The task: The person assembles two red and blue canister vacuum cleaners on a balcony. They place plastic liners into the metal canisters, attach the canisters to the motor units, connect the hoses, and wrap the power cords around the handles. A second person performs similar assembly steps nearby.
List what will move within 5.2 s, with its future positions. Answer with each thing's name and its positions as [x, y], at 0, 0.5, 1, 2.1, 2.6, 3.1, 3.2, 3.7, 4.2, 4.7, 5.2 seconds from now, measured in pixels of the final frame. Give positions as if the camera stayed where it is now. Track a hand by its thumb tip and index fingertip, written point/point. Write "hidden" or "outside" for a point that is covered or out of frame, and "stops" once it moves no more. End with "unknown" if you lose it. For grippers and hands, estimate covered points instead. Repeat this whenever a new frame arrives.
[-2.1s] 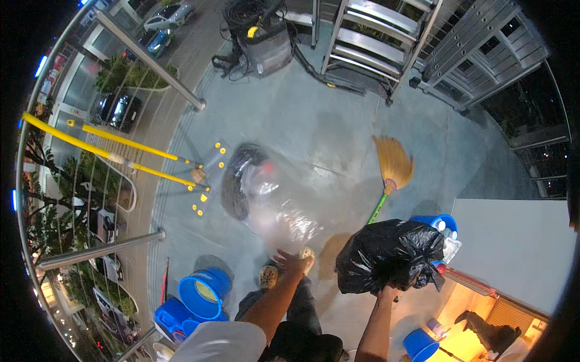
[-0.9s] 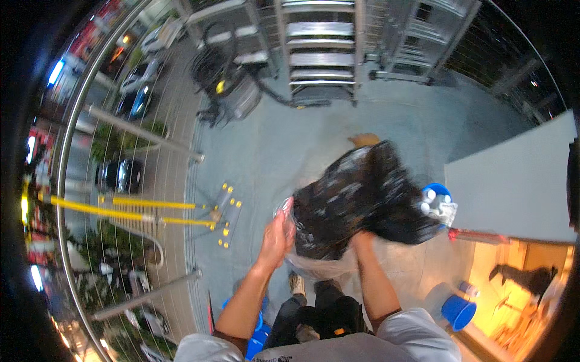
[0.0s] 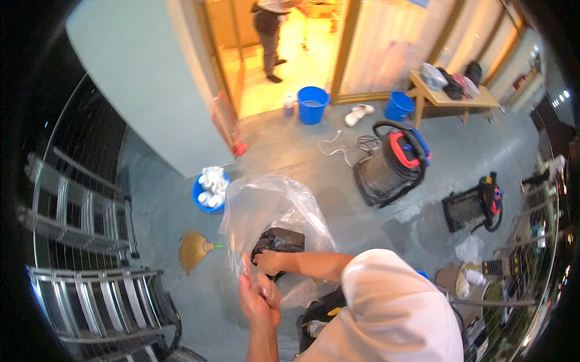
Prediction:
black trash bag: [279, 246] [350, 241] [415, 238] [409, 242] [418, 240] stops
large clear plastic bag: [275, 226] [380, 219] [432, 235] [427, 245] [428, 239] stops
red and blue vacuum motor head: [406, 148] [406, 148] [406, 148] [406, 148] [403, 154] [396, 162] [395, 163] [402, 157] [414, 139] [443, 157] [445, 177]
steel vacuum canister with black hose: [381, 175] [381, 175] [381, 175] [381, 175] [392, 164] [389, 168] [390, 169] [396, 158] [381, 156] [393, 172] [393, 172]
left hand: [237, 276]/[244, 257] [388, 197]/[387, 191] [427, 208]/[425, 211] [390, 179]/[390, 178] [371, 136]/[367, 138] [379, 143]/[378, 149] [380, 143]/[379, 149] [381, 145]/[380, 143] [365, 141]/[362, 141] [352, 163]/[350, 165] [374, 167]/[380, 165]
right hand: [269, 273]/[260, 267] [392, 259]/[390, 257] [455, 257]/[453, 254] [425, 232]/[424, 236] [399, 199]/[392, 200] [403, 203]/[396, 200] [402, 203]/[395, 201] [422, 175]/[422, 180] [412, 157]/[415, 157] [458, 174]/[460, 171] [460, 196]/[463, 193]

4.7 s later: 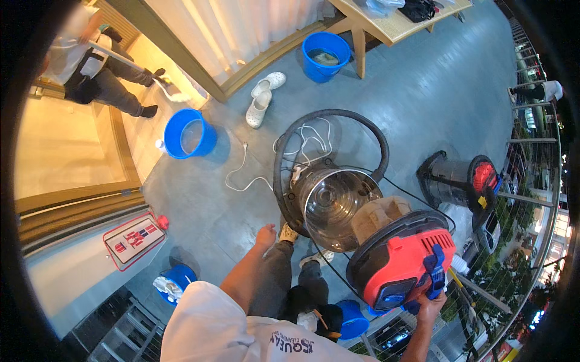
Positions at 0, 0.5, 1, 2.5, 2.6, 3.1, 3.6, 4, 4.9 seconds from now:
red and blue vacuum motor head: [403, 262] [401, 287] [382, 309] [347, 290] stops
steel vacuum canister with black hose: [333, 206] [333, 206] [333, 206] [328, 199] [324, 203] [313, 208] [313, 206] [317, 203] [363, 183]
left hand: [273, 230]/[273, 225] [300, 243]/[309, 233] [294, 269]/[300, 262] [281, 211]/[281, 210] [278, 213]/[277, 211] [269, 218]/[270, 212] [271, 218]/[272, 212] [276, 214]/[276, 212] [334, 204]/[334, 204]
right hand: [421, 293]/[426, 285] [413, 319]/[420, 313] [383, 332]/[387, 328] [355, 260]/[361, 257] [348, 251]/[358, 245] [379, 235]/[378, 234] [330, 233]/[333, 226] [318, 235]/[316, 234] [339, 261]/[349, 255]

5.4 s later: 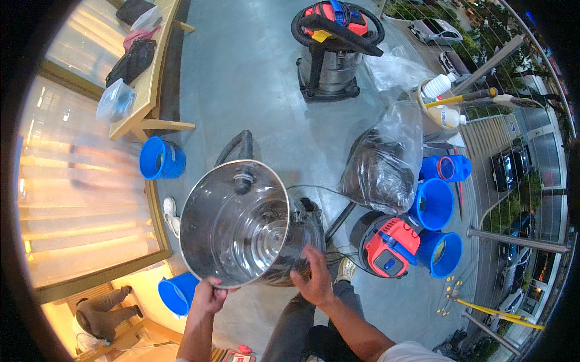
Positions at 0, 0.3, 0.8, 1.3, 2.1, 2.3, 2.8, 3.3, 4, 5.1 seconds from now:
black trash bag: [379, 172] [379, 172] [379, 172] [379, 172] [378, 146] [377, 140] [376, 123] [375, 124] [370, 129] [376, 126]
large clear plastic bag: [385, 163] [385, 163] [385, 163] [386, 165] [389, 112] [378, 127] [381, 146] [383, 143] [368, 156] [378, 150]
steel vacuum canister with black hose: [243, 226] [239, 223] [257, 160] [274, 177] [326, 177] stops
left hand: [217, 279]/[227, 277] [198, 284]/[218, 282] [258, 182]/[263, 178] [289, 215]/[293, 211] [330, 122]/[337, 132] [372, 119]/[360, 118] [369, 145]/[367, 151] [343, 112]/[346, 115] [333, 138]/[330, 132] [346, 104]/[346, 123]
right hand: [293, 272]/[306, 249] [326, 254]/[336, 238] [411, 184]/[417, 178] [416, 146]/[427, 146] [405, 166]/[403, 158] [385, 191]/[381, 185] [368, 162]/[368, 161] [429, 182]/[429, 182] [394, 178]/[398, 170] [368, 186]/[373, 185]

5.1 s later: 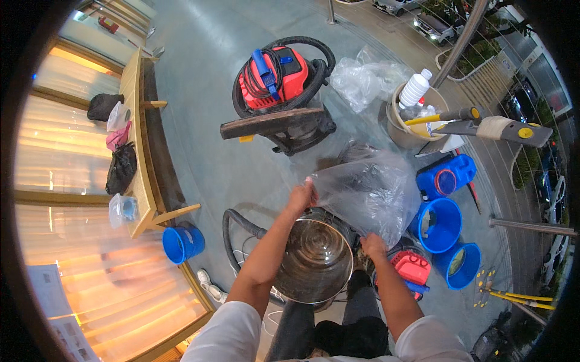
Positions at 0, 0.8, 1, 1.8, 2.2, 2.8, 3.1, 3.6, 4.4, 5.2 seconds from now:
black trash bag: [358, 167] [356, 177] [363, 180] [356, 182] [357, 183] [356, 182] [343, 170] [354, 170] [355, 188] [347, 186]
large clear plastic bag: [367, 192] [368, 204] [367, 209] [353, 221] [355, 218] [350, 206] [341, 195] [357, 205] [338, 215] [335, 212]
steel vacuum canister with black hose: [314, 258] [314, 258] [314, 258] [314, 258] [314, 258] [314, 258] [314, 258] [314, 258] [286, 240] [288, 242]
left hand: [309, 179]/[317, 195] [301, 198]/[308, 196] [313, 183]/[321, 180] [292, 207]/[295, 211] [301, 218]/[301, 216] [279, 217]/[274, 218] [276, 198]/[278, 203] [325, 191]/[323, 193] [271, 200]/[269, 201] [275, 190]/[276, 195]
right hand: [360, 239]/[366, 235] [388, 247]/[396, 245] [370, 263]/[375, 259] [358, 275]/[368, 274] [342, 281]/[346, 283] [346, 252]/[352, 253] [349, 242]/[354, 233] [345, 275]/[353, 272] [316, 268]/[319, 275] [338, 256]/[345, 245]

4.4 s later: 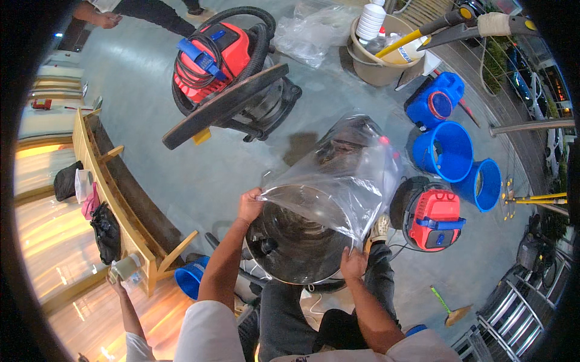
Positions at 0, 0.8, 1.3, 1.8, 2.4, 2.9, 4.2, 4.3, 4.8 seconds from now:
black trash bag: [349, 145] [338, 147] [341, 147] [340, 147] [332, 156] hidden hidden hidden hidden
large clear plastic bag: [344, 181] [343, 179] [346, 176] [354, 170] [354, 171] [365, 166] [335, 212] [323, 220] [322, 219]
steel vacuum canister with black hose: [301, 233] [304, 235] [304, 235] [304, 235] [304, 235] [312, 226] [315, 227] [315, 227] [307, 231]
left hand: [265, 196]/[263, 197] [264, 184]/[268, 188] [280, 197]/[270, 183] [365, 232]/[370, 225] [374, 244]/[376, 244] [374, 246]/[377, 246] [341, 269]/[339, 268] [331, 277]/[331, 274] [333, 252]/[332, 254]
right hand: [345, 248]/[351, 253] [366, 227]/[369, 212] [391, 213]/[388, 211] [365, 221]/[373, 219] [367, 218]/[370, 202] [336, 181]/[349, 179] [286, 180]/[286, 177] [270, 194]/[271, 189] [266, 196]/[270, 188]

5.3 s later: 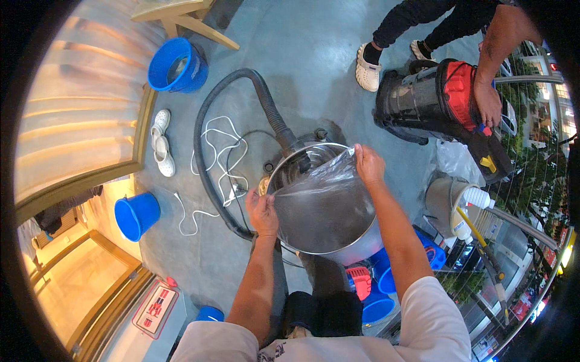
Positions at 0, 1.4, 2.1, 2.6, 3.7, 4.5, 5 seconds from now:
large clear plastic bag: [328, 208] [325, 180] [335, 186] [350, 204] [350, 242] [355, 261] [360, 278]
steel vacuum canister with black hose: [322, 197] [316, 161] [321, 167] [332, 177] [336, 178] [353, 195] [365, 197]
left hand: [270, 195]/[268, 196] [286, 131]/[285, 140] [302, 146]/[303, 153] [312, 167]/[311, 172] [297, 233]/[307, 232] [322, 230]/[331, 232] [324, 231]/[333, 233]
right hand: [355, 145]/[360, 152] [333, 104]/[343, 118] [334, 147]/[341, 156] [334, 157]/[337, 167] [356, 212]/[361, 210] [394, 241]/[395, 231] [400, 263]/[405, 246]

